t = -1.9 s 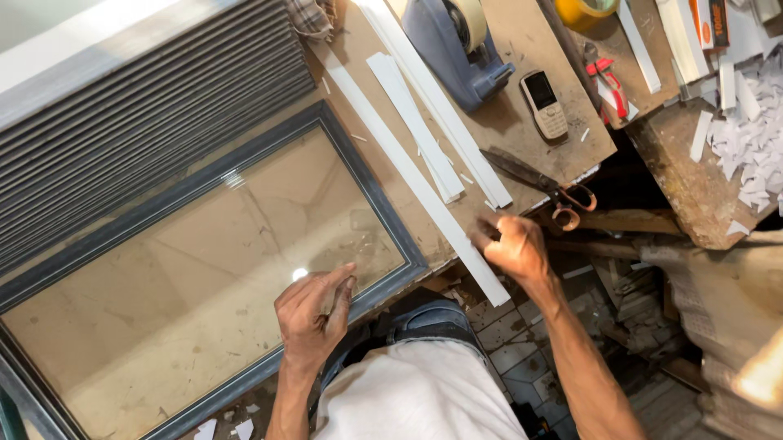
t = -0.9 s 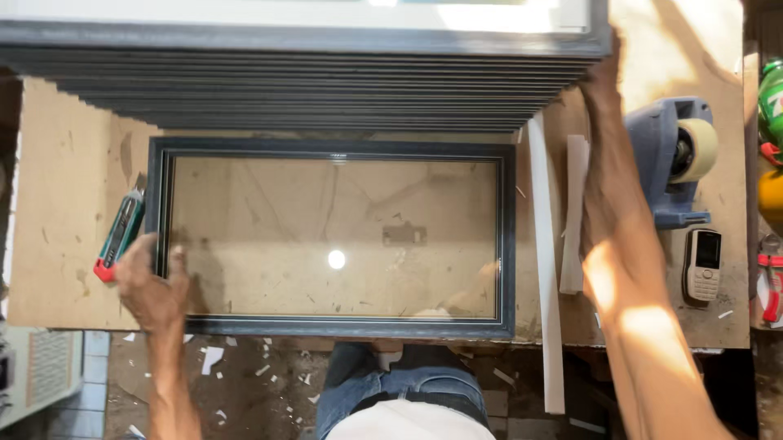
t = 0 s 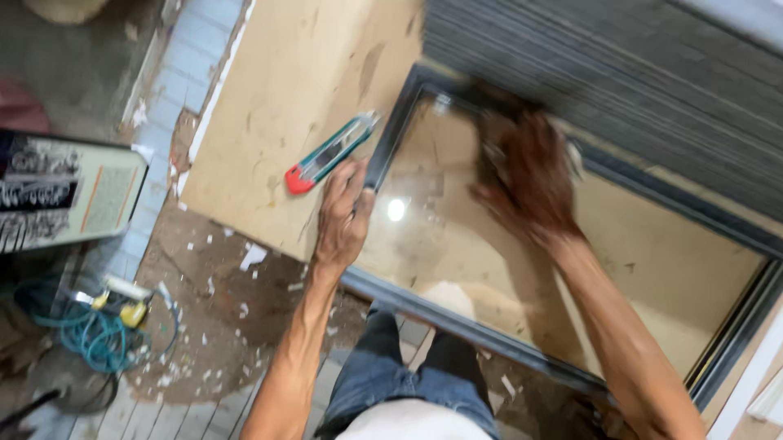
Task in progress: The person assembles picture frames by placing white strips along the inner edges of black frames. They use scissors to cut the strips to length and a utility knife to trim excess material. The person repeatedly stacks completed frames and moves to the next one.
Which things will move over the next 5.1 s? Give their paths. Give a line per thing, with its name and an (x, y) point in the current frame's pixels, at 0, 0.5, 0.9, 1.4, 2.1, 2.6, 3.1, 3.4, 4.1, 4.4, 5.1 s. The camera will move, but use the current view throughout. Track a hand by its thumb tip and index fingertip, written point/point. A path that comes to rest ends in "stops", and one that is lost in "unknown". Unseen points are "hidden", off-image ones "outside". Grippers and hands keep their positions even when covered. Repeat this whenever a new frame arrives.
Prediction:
plaid cloth rag: (526, 153) (415, 265) (716, 319) (506, 147) (768, 346) hidden hidden hidden hidden outside outside
long white strip: (749, 381) (749, 381) (749, 381) (749, 381) (749, 381) (749, 381) (728, 337) (708, 349) (639, 406) (586, 298) (578, 154)
left hand: (369, 189)/(364, 160) (393, 177)/(376, 139) (391, 178)/(388, 148) (371, 173)/(360, 141) (399, 161)/(391, 142) (552, 320)/(563, 308) outside outside outside/(720, 436) (639, 260)/(642, 255) (507, 121)/(482, 91)
right hand: (481, 194)/(508, 143) (386, 315)/(411, 257) (675, 330)/(747, 313) (503, 199)/(519, 137) (747, 346)/outside (750, 439)/outside outside outside outside outside outside

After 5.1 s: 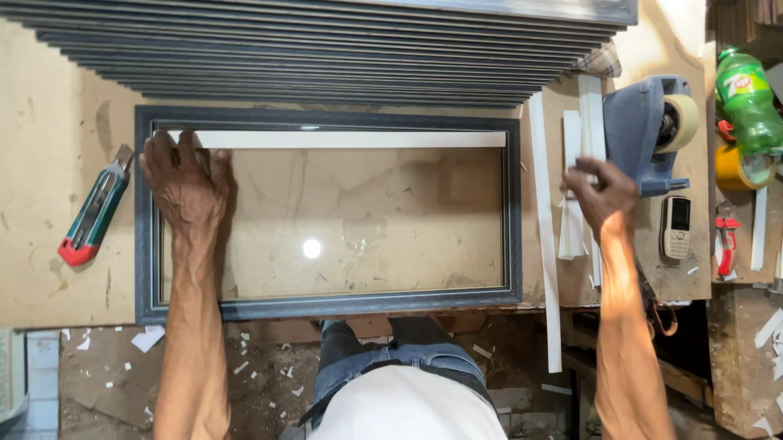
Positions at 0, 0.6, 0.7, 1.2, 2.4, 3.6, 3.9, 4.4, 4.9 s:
long white strip: (333, 139) (341, 124) stops
long white strip: (546, 232) (565, 213) (562, 217) (528, 218) (375, 290) (342, 274) (338, 272) (348, 273) (375, 280)
left hand: (227, 153)/(193, 142) (286, 174)/(256, 151) (313, 192)/(291, 170) (485, 298)/(484, 279) (250, 320)/(236, 317) (218, 294)/(184, 288) (213, 296)/(181, 291) (215, 307)/(185, 300) (279, 295)/(259, 284)
right hand: (568, 177)/(576, 164) (557, 325)/(555, 319) (559, 326)/(554, 322) (545, 331)/(537, 323) (525, 288)/(522, 275) (525, 280)/(524, 263) (517, 285)/(522, 263) (566, 289)/(571, 273) (596, 243)/(611, 232)

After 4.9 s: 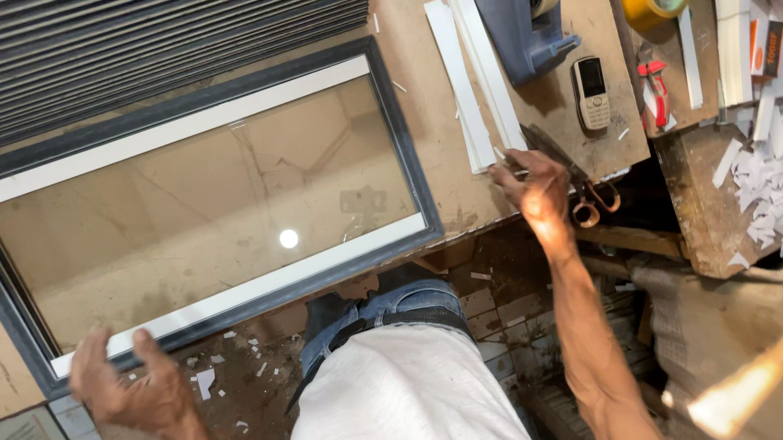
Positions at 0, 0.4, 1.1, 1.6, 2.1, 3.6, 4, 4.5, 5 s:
short white strip: (460, 86) (459, 79) (473, 118) (440, 155) (410, 168) (409, 152) stops
short white strip: hidden hidden hidden (468, 85) (468, 85) (475, 75) (464, 131) (163, 274) (49, 286)
left hand: (144, 343)/(118, 339) (291, 259)/(276, 245) (473, 179)/(463, 170) (437, 168)/(436, 171) (391, 131)/(394, 130) (410, 180)/(400, 145) (459, 192)/(459, 185) (142, 261)/(69, 265) (41, 264)/(15, 255)
right hand: (493, 170)/(507, 152) (478, 154)/(493, 142) (481, 207)/(467, 209) (452, 241)/(449, 248) (438, 260)/(436, 246) (503, 156)/(512, 155) (455, 230)/(451, 233) (281, 310)/(283, 289) (272, 295)/(267, 274)

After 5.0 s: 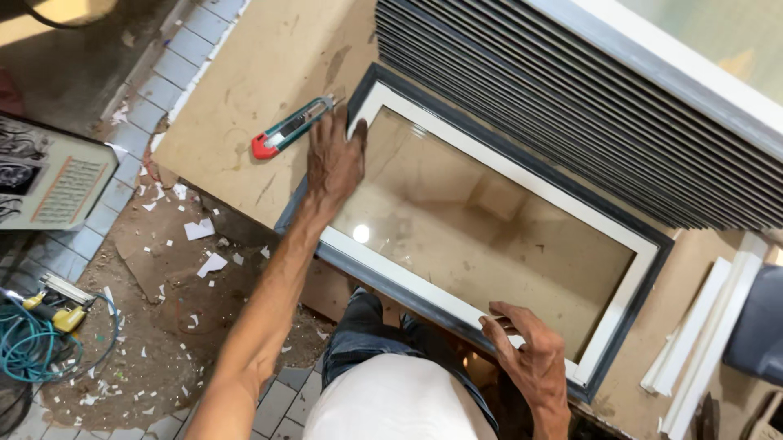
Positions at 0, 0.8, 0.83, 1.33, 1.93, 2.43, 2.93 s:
short white strip: (346, 147) (330, 164) (347, 140) stops
left hand: (365, 135)/(364, 116) (394, 100)/(395, 97) (391, 98)/(393, 98) (252, 231)/(231, 240) (558, 324)/(558, 313) (608, 376)/(624, 368) (655, 378)/(675, 374)
right hand: (488, 320)/(497, 303) (508, 345)/(516, 330) (508, 346)/(515, 332) (639, 408)/(647, 398) outside outside outside

